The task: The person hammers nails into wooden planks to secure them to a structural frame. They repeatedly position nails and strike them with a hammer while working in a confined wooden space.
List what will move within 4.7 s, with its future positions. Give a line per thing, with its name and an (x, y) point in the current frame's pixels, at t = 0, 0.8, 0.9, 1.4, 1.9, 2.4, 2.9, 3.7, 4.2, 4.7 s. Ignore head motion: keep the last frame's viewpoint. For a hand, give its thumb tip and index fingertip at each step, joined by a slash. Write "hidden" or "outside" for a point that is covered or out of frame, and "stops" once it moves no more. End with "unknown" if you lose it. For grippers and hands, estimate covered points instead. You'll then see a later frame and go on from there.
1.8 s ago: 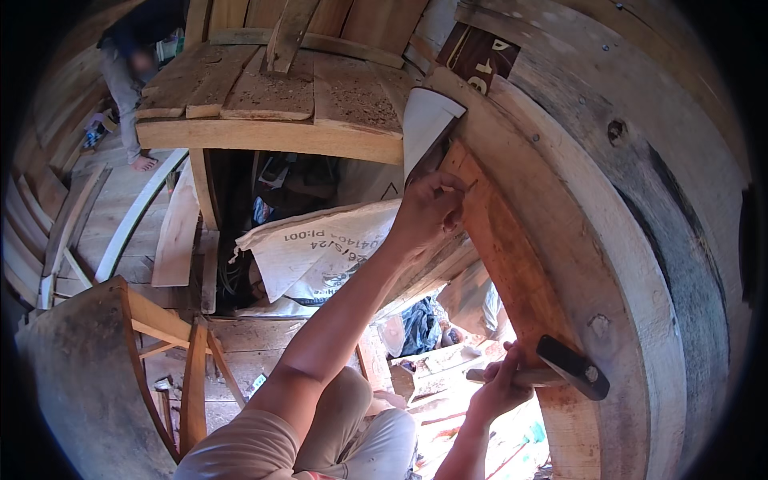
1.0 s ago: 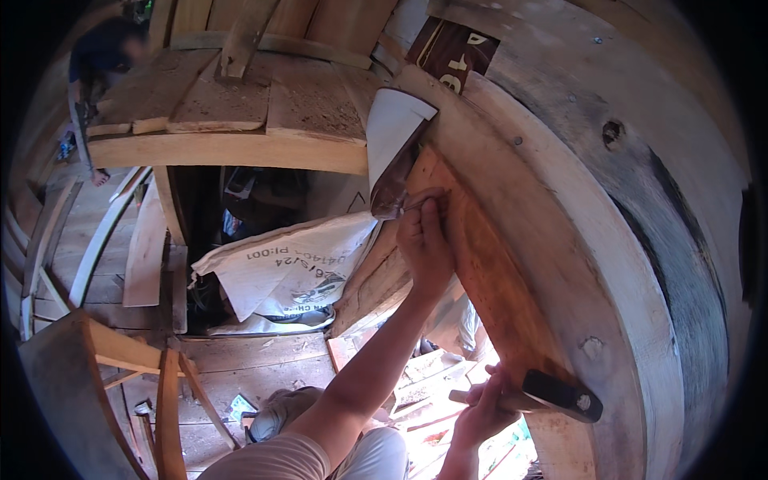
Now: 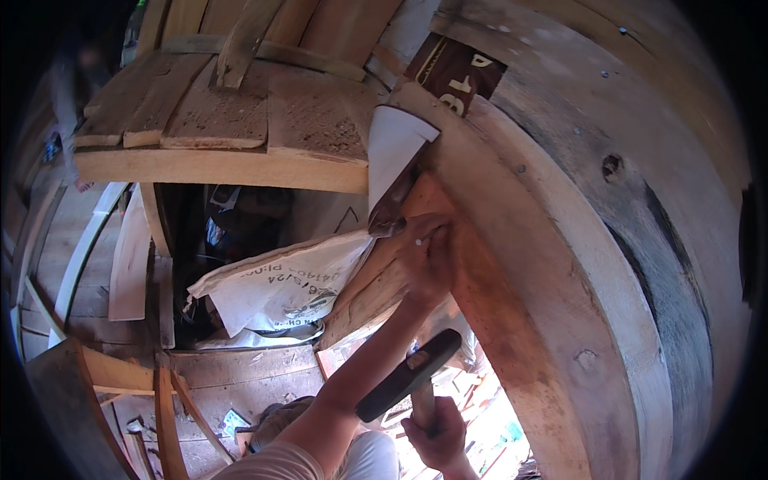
hammer with black head and wooden handle: (418, 386) (395, 322) (378, 354) (339, 374) (390, 353) (444, 366) (385, 340) (352, 359) (399, 307) (319, 380)
right hand: (402, 420)/(420, 404) (394, 362)/(415, 342) (390, 373)/(413, 351) (381, 378)/(397, 362) (388, 391)/(414, 366) (419, 408)/(433, 380) (403, 380)/(426, 347) (394, 377)/(413, 363) (401, 366)/(424, 347) (385, 390)/(404, 371)

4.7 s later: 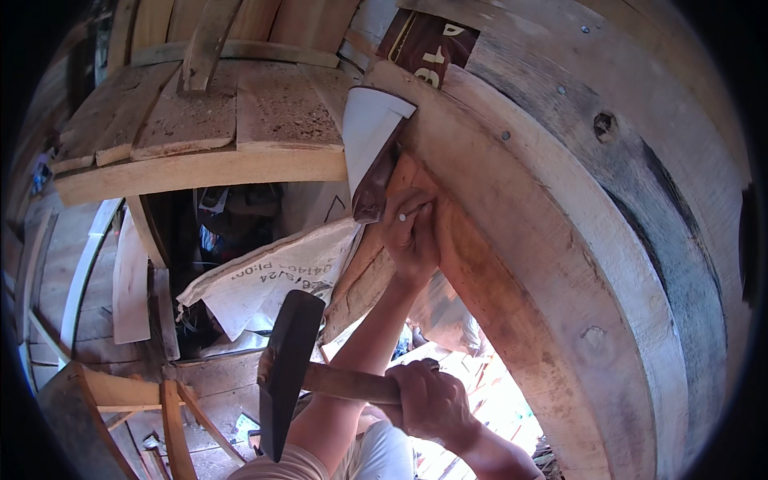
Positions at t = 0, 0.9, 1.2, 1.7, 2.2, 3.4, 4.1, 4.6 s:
hammer with black head and wooden handle: (314, 378) (348, 314) (333, 312) (325, 347) (387, 269) (341, 318) (292, 374) (325, 335)
left hand: (421, 206)/(429, 202) (423, 204)/(431, 195) (423, 205)/(431, 195) (423, 205)/(428, 191) stops
right hand: (383, 383)/(401, 361) (386, 366)/(410, 341) (380, 368)/(398, 349) (391, 361)/(409, 349) (407, 343)/(430, 327) (382, 369)/(407, 358) (381, 381)/(396, 371) (378, 384)/(407, 363)

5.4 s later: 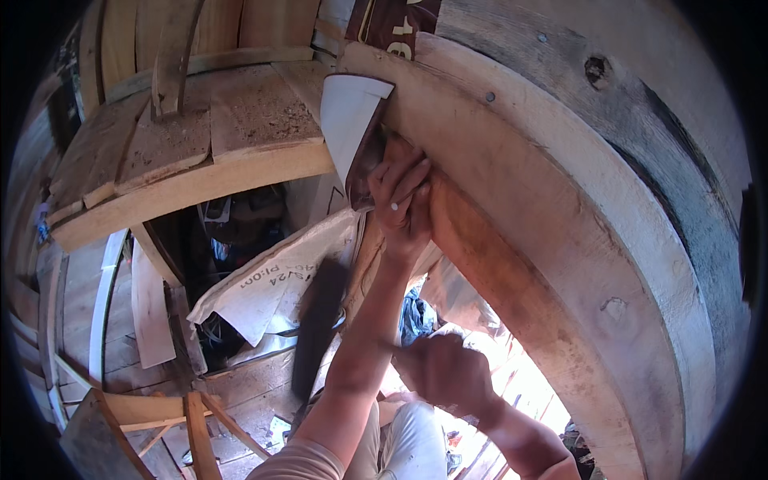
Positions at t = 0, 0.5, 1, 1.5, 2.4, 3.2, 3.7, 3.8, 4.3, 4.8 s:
hammer with black head and wooden handle: (341, 335) (329, 356) (391, 280) (385, 277) (392, 362) (442, 417) (438, 432) (439, 434) (438, 432) (447, 428)
long steel nail: (406, 198) (409, 201) (412, 194) (401, 200) (403, 214) (418, 216) (401, 215) stops
long reddish wooden plank: (532, 299) (534, 300) (530, 301) (527, 305) (521, 322) (524, 332) (524, 343) (522, 343) (526, 344) (529, 313)
left hand: (425, 184)/(429, 167) (426, 184)/(429, 166) (424, 189)/(425, 164) (422, 192)/(424, 170) (401, 208)/(396, 184) (407, 219)/(401, 185) (398, 221)/(394, 188) (397, 222)/(394, 187) (409, 222)/(392, 206) (421, 223)/(412, 217)
right hand: (407, 353)/(431, 345) (396, 373)/(415, 355) (411, 351)/(434, 330) (402, 346)/(428, 327) (410, 402)/(431, 378) (450, 450)/(457, 431) (447, 465)/(449, 447) (445, 469)/(448, 450) (442, 466)/(447, 452) (440, 457)/(447, 450)

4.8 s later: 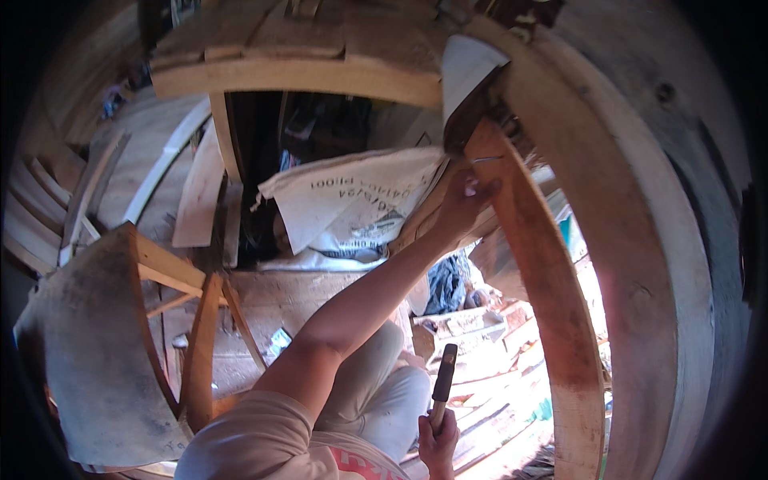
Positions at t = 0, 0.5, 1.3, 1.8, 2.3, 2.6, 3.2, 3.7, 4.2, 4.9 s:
hammer with black head and wooden handle: (442, 391) (439, 369) (447, 206) (371, 238) (475, 316) (510, 331) (542, 352) (531, 350) (518, 328) (516, 329)
long reddish wooden plank: (562, 300) (556, 282) (569, 304) (571, 310) (571, 310) (566, 312) (552, 278) stops
left hand: (497, 182)/(489, 176) (505, 191)/(495, 174) (501, 195)/(492, 177) (507, 198)/(492, 174) (512, 198)/(497, 176) (503, 195)/(497, 181) (325, 315)/(325, 312) (331, 339)/(328, 335) (406, 317)/(406, 313) (554, 328)/(512, 250)
right hand: (422, 418)/(432, 414) (423, 393)/(435, 387) (443, 276)/(461, 266) (411, 304)/(433, 290) (459, 351)/(474, 351) (489, 357)/(494, 357) (521, 368)/(528, 360) (511, 370)/(523, 366) (504, 359)/(516, 356) (506, 374)/(512, 373)

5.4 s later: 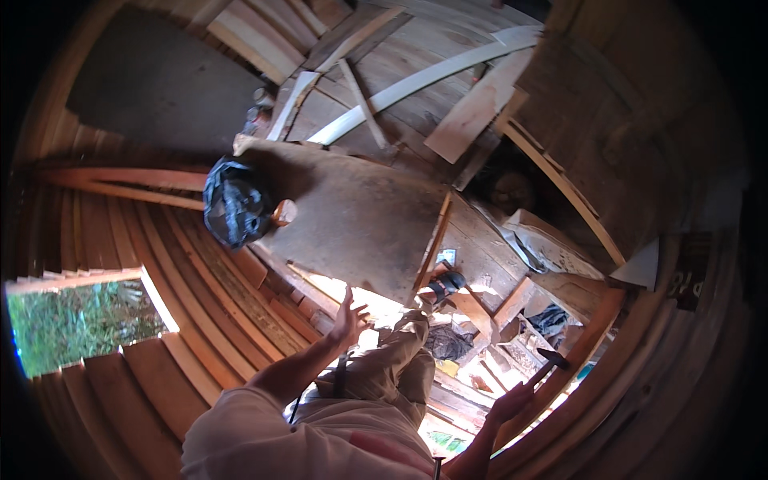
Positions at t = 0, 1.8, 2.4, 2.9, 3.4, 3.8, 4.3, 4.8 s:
hammer with black head and wooden handle: (545, 370) (547, 362) (534, 355) (520, 366) (521, 361) (436, 345) (432, 305) (446, 298)
wooden stool with gray top: (348, 222) (298, 244) (298, 237) hidden hidden hidden hidden hidden
left hand: (349, 288)/(359, 297) (262, 284)/(275, 290) (391, 209)/(395, 200) (576, 299)/(569, 298) (588, 299)/(588, 300) (596, 301)/(591, 303) (599, 298)/(584, 300) (597, 297)/(583, 298)
right hand: (520, 381)/(530, 382) (523, 379)/(528, 384) (511, 373)/(524, 379) (503, 378)/(501, 389) (503, 372)/(502, 383) (417, 346)/(411, 357) (417, 294)/(397, 299) (431, 289)/(415, 294)

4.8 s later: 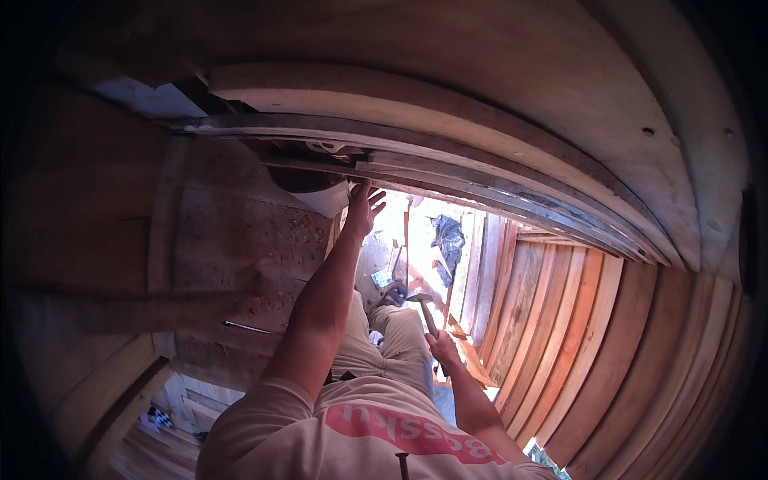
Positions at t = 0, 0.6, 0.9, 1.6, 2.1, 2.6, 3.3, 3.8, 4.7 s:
hammer with black head and wooden handle: (426, 312) (416, 260) (413, 238) (442, 266) hidden hidden hidden hidden hidden
long reddish wooden plank: (468, 205) (466, 206) (454, 201) (443, 194) (448, 201) (456, 192) (465, 171) (462, 193) (460, 192)
short wooden board: (415, 225) (415, 225) (415, 225) (415, 225) (415, 225) (415, 225) (414, 234) (416, 219) (425, 206)
left hand: (365, 178)/(370, 182) (344, 183)/(356, 173) (342, 187)/(346, 168) (362, 180)/(358, 165) (362, 185)/(357, 171) (352, 176)/(353, 167) (342, 178)/(351, 168) (352, 179)/(354, 169) (356, 175)/(354, 163)
right hand: (426, 334)/(433, 336) (413, 284)/(417, 286) (412, 261)/(417, 264) (421, 246)/(425, 247) (414, 240)/(418, 240) (412, 250)/(415, 249) (404, 257)/(408, 256) (419, 241)/(422, 240) (438, 227)/(438, 215)

